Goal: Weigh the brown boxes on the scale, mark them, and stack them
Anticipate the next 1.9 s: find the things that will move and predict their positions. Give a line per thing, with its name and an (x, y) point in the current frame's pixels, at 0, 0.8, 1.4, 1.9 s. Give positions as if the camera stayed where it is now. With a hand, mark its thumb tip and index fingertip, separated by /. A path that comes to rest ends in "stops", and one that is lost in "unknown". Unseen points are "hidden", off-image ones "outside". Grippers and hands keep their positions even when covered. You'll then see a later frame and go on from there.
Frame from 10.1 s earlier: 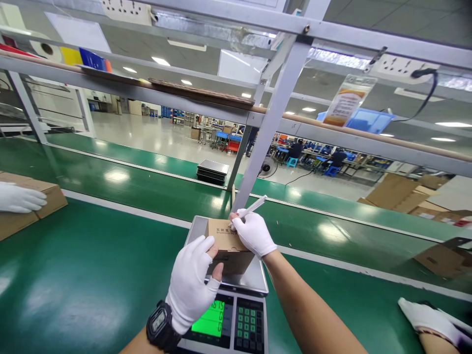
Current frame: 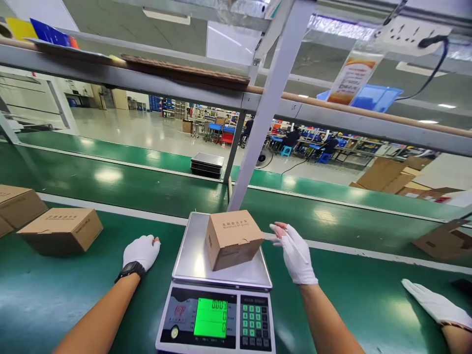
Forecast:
white marker pen: (271, 237) (281, 246) (290, 256) (245, 197)
left hand: (157, 238)/(153, 248) (149, 274)/(151, 280) (200, 271)/(188, 240) (212, 266)/(209, 244)
right hand: (276, 231)/(274, 227) (279, 261)/(276, 256) (271, 233)/(266, 223) (229, 205)/(232, 217)

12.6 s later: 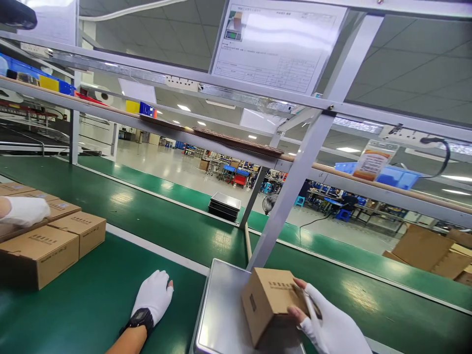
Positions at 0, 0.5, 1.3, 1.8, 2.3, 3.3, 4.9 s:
brown cardboard box: (271, 307) (262, 310) (262, 310) (262, 310) (271, 313) (268, 311) outside
white marker pen: (313, 317) hidden hidden (364, 332) (293, 266) (286, 260) hidden
left hand: (168, 280)/(167, 282) (168, 280)/(167, 276) (169, 313)/(168, 313) (193, 309)/(188, 300) (251, 331)/(252, 304) (250, 330)/(251, 303) outside

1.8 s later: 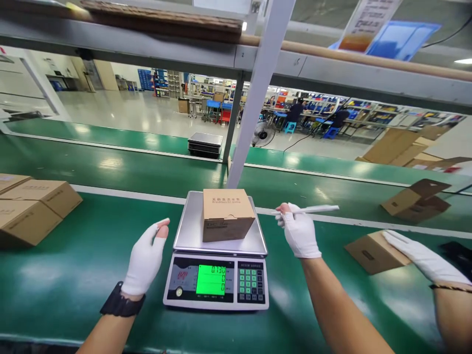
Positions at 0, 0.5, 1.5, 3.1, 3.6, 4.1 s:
brown cardboard box: (227, 214) (228, 215) (228, 215) outside hidden hidden
brown cardboard box: (376, 252) (376, 252) (376, 252) (376, 252) (376, 252) (321, 244)
white marker pen: (310, 210) (252, 176) (248, 174) hidden hidden (332, 234)
left hand: (165, 227)/(167, 223) (211, 230)/(210, 213) (211, 230)/(209, 213) outside unknown
right hand: (283, 204)/(277, 213) (231, 182)/(235, 193) (232, 181)/(233, 192) unknown

